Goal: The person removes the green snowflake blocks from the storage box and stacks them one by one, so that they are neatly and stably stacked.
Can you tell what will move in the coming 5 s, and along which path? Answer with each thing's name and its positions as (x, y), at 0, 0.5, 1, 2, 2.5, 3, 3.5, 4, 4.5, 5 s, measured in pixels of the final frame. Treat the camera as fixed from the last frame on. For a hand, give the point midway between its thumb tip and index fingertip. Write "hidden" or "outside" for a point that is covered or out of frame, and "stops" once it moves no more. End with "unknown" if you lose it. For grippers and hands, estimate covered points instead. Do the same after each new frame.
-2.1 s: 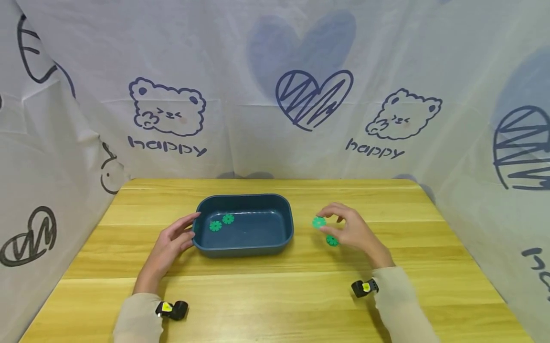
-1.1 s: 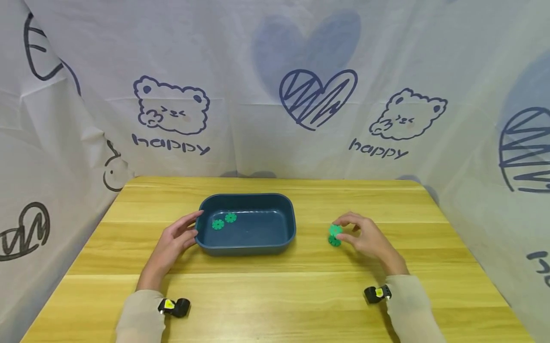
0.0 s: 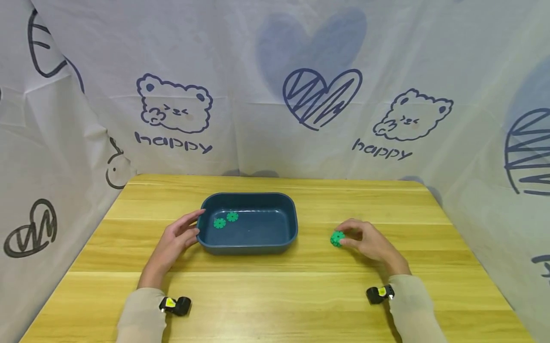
right hand: (332, 233) (331, 234) (331, 234) (331, 234) (331, 232) (326, 221) (295, 207) (267, 207) (247, 213) (234, 216)

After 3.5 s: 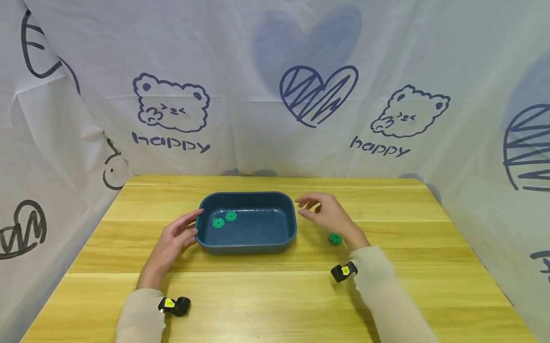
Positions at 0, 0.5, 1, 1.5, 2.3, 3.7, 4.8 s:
green snowflake block: (230, 216) (230, 216) (230, 216) (230, 216) (237, 228) (249, 228) (290, 213)
right hand: (293, 206) (265, 206) (245, 212) (232, 215) (233, 225) (244, 228) (282, 212)

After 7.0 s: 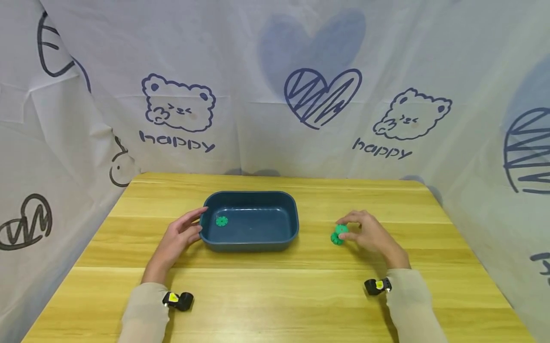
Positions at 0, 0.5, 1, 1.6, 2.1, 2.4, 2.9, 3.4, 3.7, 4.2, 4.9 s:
right hand: (333, 227) (331, 230) (329, 231) (329, 233) (329, 233) (329, 232) (329, 233) (329, 234) (329, 233) (330, 228) (301, 210)

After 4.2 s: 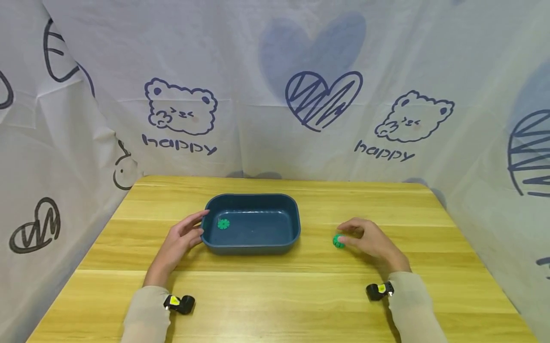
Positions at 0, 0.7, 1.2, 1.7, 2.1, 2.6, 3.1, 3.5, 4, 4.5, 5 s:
green snowflake block: (223, 224) (223, 224) (223, 224) (223, 224) (223, 224) (224, 224) (227, 230) (233, 228) (235, 225) (251, 218) (276, 219)
right hand: (332, 231) (302, 213) (264, 217) (243, 219) (232, 219) (225, 222) (224, 226) (229, 227) (231, 223) (246, 218) (270, 219)

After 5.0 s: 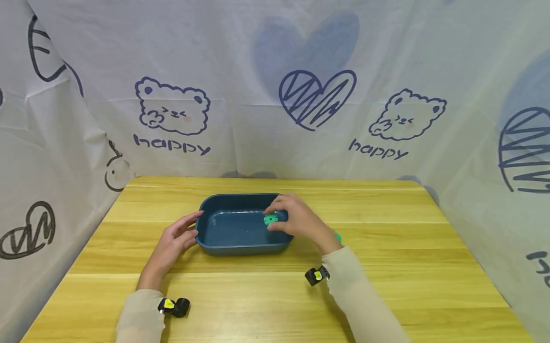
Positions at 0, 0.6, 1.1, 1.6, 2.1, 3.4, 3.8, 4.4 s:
green snowflake block: (271, 219) (302, 221) (321, 224) (334, 231) (336, 233) stops
right hand: (264, 219) (295, 221) (313, 223) (326, 228) (328, 231) (327, 234) stops

